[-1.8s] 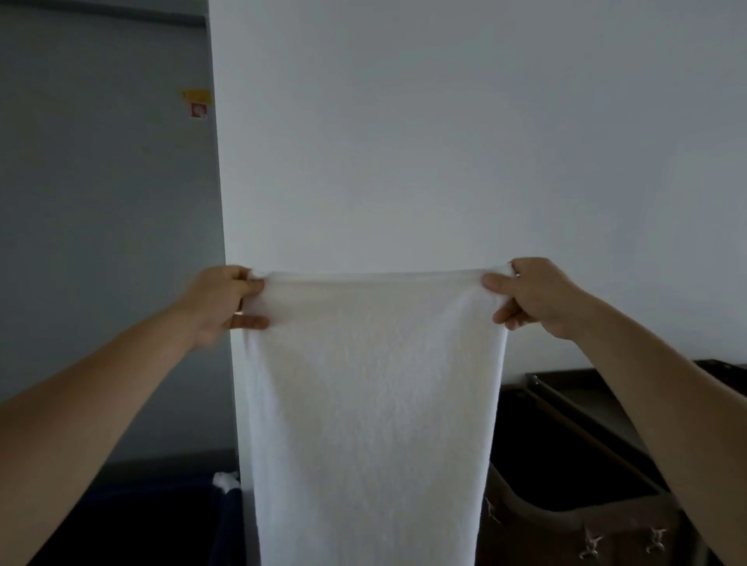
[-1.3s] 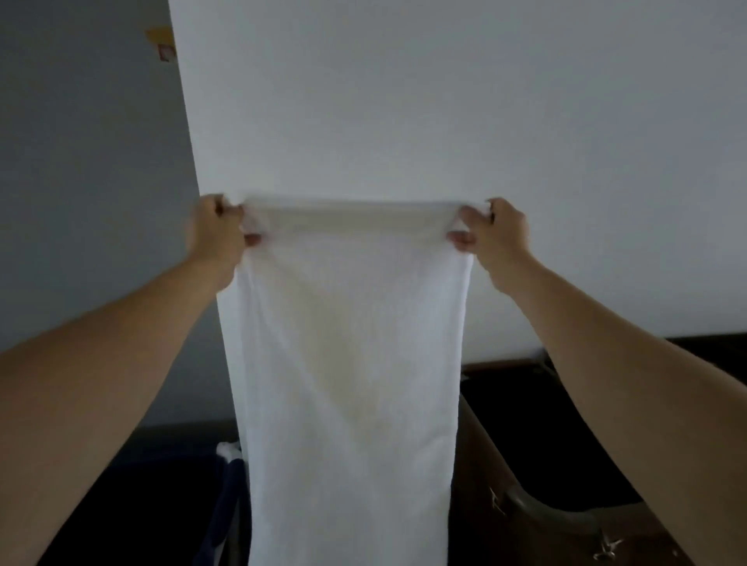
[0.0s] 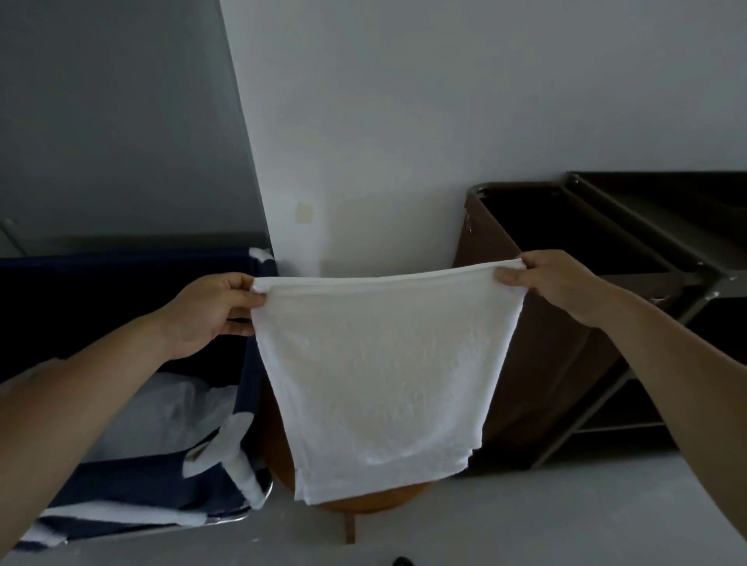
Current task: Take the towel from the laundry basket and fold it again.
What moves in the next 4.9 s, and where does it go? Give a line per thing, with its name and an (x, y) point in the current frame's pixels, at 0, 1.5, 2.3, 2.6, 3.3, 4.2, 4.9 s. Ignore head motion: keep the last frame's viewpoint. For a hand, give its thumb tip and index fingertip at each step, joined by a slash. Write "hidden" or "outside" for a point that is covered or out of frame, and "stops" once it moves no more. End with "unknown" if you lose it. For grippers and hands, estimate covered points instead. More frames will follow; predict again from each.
white towel: (385, 379) (380, 382) (379, 371) (380, 382) (380, 378) (387, 346) (384, 375)
left hand: (264, 298)/(273, 295) (318, 359)/(299, 365) (320, 408)/(294, 424) (315, 423)/(298, 446) (322, 417)/(313, 439) (323, 333)/(329, 332) (325, 393)/(321, 404)
right hand: (493, 273)/(498, 284) (425, 337)/(441, 348) (456, 366)/(465, 386) (454, 403)/(473, 412) (448, 401)/(472, 412) (447, 340)/(446, 329) (450, 390)/(453, 387)

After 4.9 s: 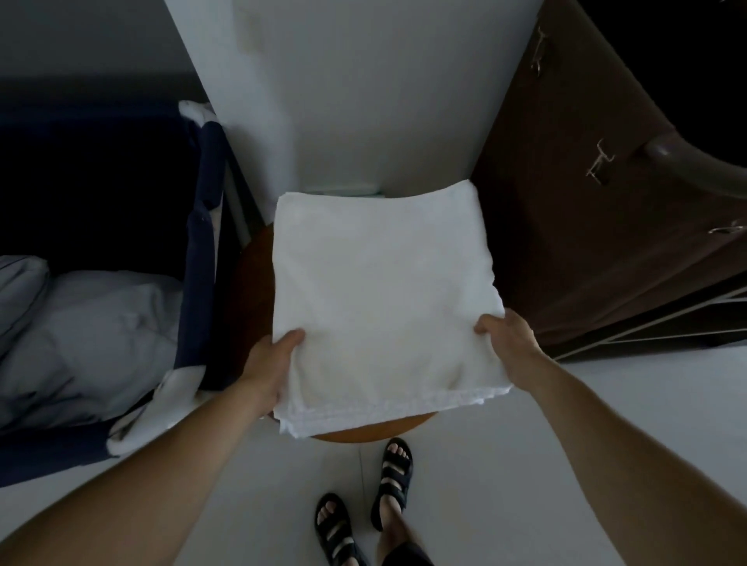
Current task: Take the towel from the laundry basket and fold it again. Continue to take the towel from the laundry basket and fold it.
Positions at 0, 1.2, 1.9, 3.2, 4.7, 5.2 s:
white towel: (385, 301) (385, 295) (327, 228) stops
white towel: (134, 336) (134, 336) (134, 336) (134, 336) (109, 334) (20, 185)
left hand: (304, 330)/(301, 340) (292, 325)/(287, 336) (359, 308)/(330, 264) (146, 265)/(102, 227) (91, 346)/(97, 311) outside
right hand: (476, 326)/(479, 320) (489, 320)/(494, 321) (416, 314)/(432, 272) (219, 264)/(234, 212) (109, 337)/(110, 337) outside

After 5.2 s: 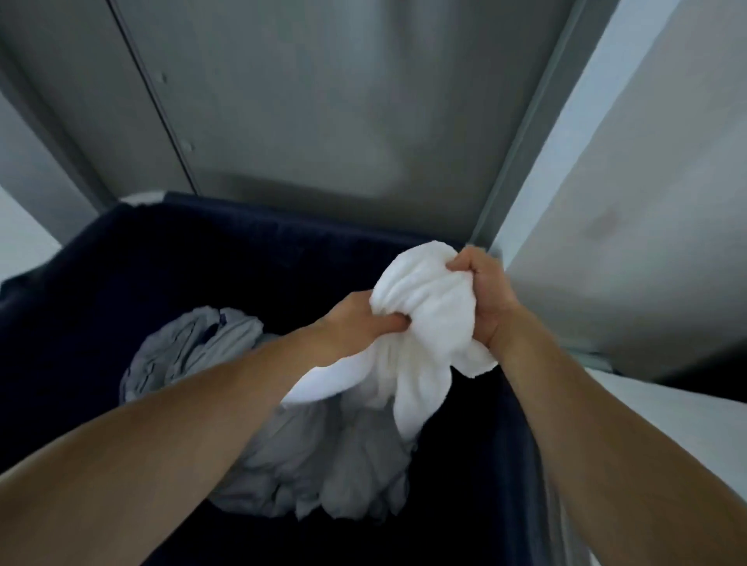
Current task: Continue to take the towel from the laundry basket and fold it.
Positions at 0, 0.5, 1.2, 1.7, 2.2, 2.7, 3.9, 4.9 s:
white towel: (414, 333) (534, 343) outside outside outside outside outside outside
left hand: (409, 329)/(407, 317) outside unknown
right hand: (440, 270)/(411, 276) (745, 300)/outside unknown

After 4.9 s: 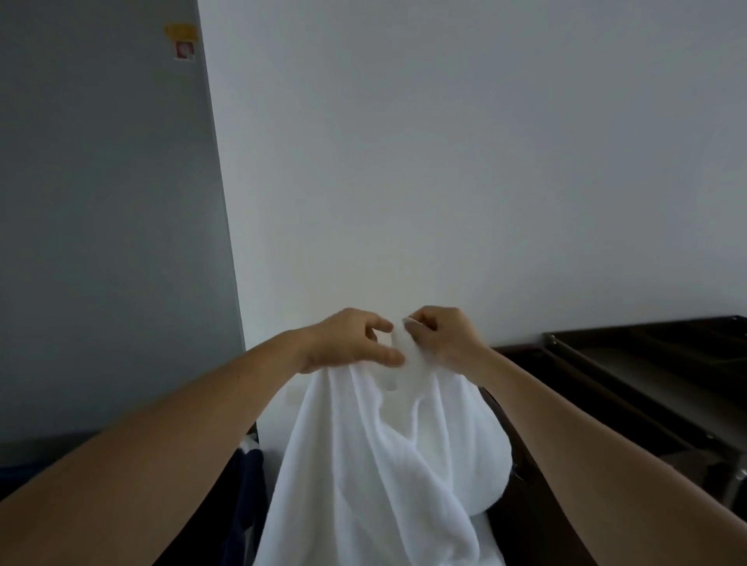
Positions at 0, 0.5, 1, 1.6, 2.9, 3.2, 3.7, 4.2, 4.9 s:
white towel: (385, 467) (365, 438) (379, 450) (426, 425) (411, 480) (407, 451) (405, 447) (375, 466) (365, 462)
left hand: (406, 355)/(401, 339) (356, 268)/(337, 296) (406, 307)/(398, 311) (378, 398)/(335, 389) (412, 361)/(412, 363) (354, 388)/(345, 406) (368, 377)/(351, 387) (394, 322)/(364, 340) (372, 330)/(351, 346)
right hand: (404, 321)/(406, 335) (458, 367)/(467, 386) (426, 263)/(449, 284) (553, 99)/(541, 119) (396, 365)/(412, 366) (430, 281)/(441, 281) (404, 292)/(421, 303) (368, 349)/(383, 348) (370, 339)/(387, 347)

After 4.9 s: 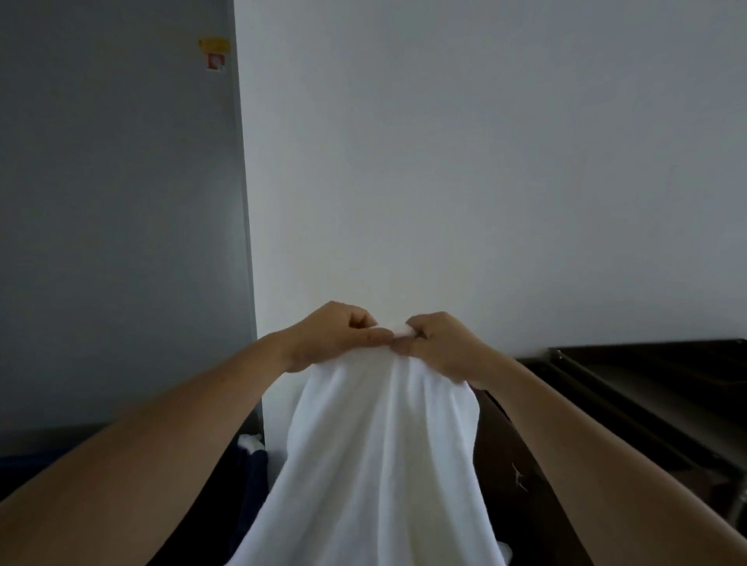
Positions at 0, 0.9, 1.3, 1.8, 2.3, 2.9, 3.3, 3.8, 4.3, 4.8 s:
white towel: (383, 461) (405, 467) (410, 485) (411, 490) (410, 483) (392, 328) (398, 325) (385, 349) (382, 375) (391, 392)
left hand: (393, 334)/(372, 349) (369, 339)/(360, 345) (386, 354)/(386, 359) (394, 364)/(401, 384) (384, 357)/(392, 370) (351, 170)/(364, 180) (354, 175)/(371, 174) (379, 188)/(394, 208) (336, 225)/(338, 242) (335, 243)/(350, 244)
right hand: (390, 343)/(404, 352) (427, 338)/(432, 343) (420, 362)/(402, 351) (399, 372)/(415, 379) (386, 369)/(404, 375) (420, 249)/(432, 273) (425, 258)/(449, 286) (403, 325)/(402, 332) (428, 346)/(452, 362) (440, 365)/(458, 394)

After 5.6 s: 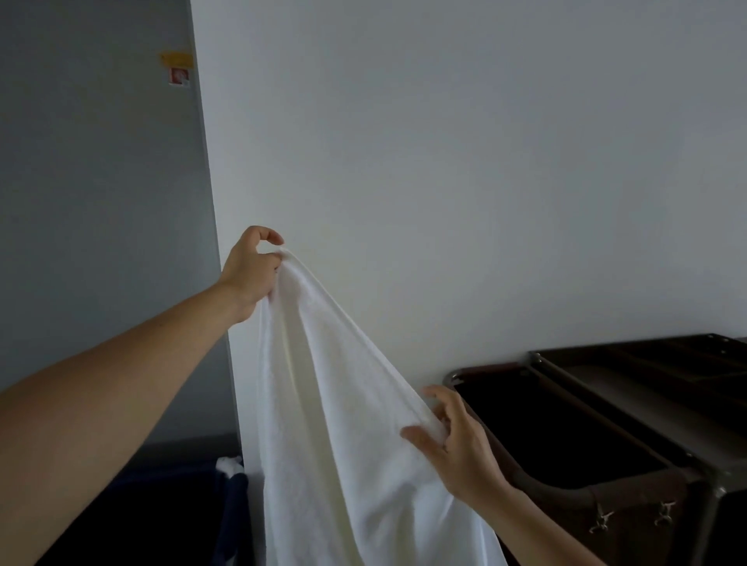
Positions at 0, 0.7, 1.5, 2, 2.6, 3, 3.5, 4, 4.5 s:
white towel: (350, 438) (348, 443) (379, 464) (367, 465) (342, 477) (342, 477) (349, 464) (355, 491) (376, 508)
left hand: (272, 258)/(283, 241) (266, 259)/(278, 249) (355, 327)/(375, 331) (367, 329)/(359, 339) (288, 309)/(269, 326) (280, 314)/(259, 327) (271, 314)/(263, 330) (259, 339)/(277, 333) (306, 348)/(309, 344)
right hand: (400, 430)/(418, 401) (422, 418)/(428, 435) (374, 346)/(382, 365) (382, 368)/(390, 365) (459, 442)/(458, 410) (470, 446)/(474, 470) (479, 409)/(482, 397) (503, 385)/(502, 389) (456, 371)/(460, 369)

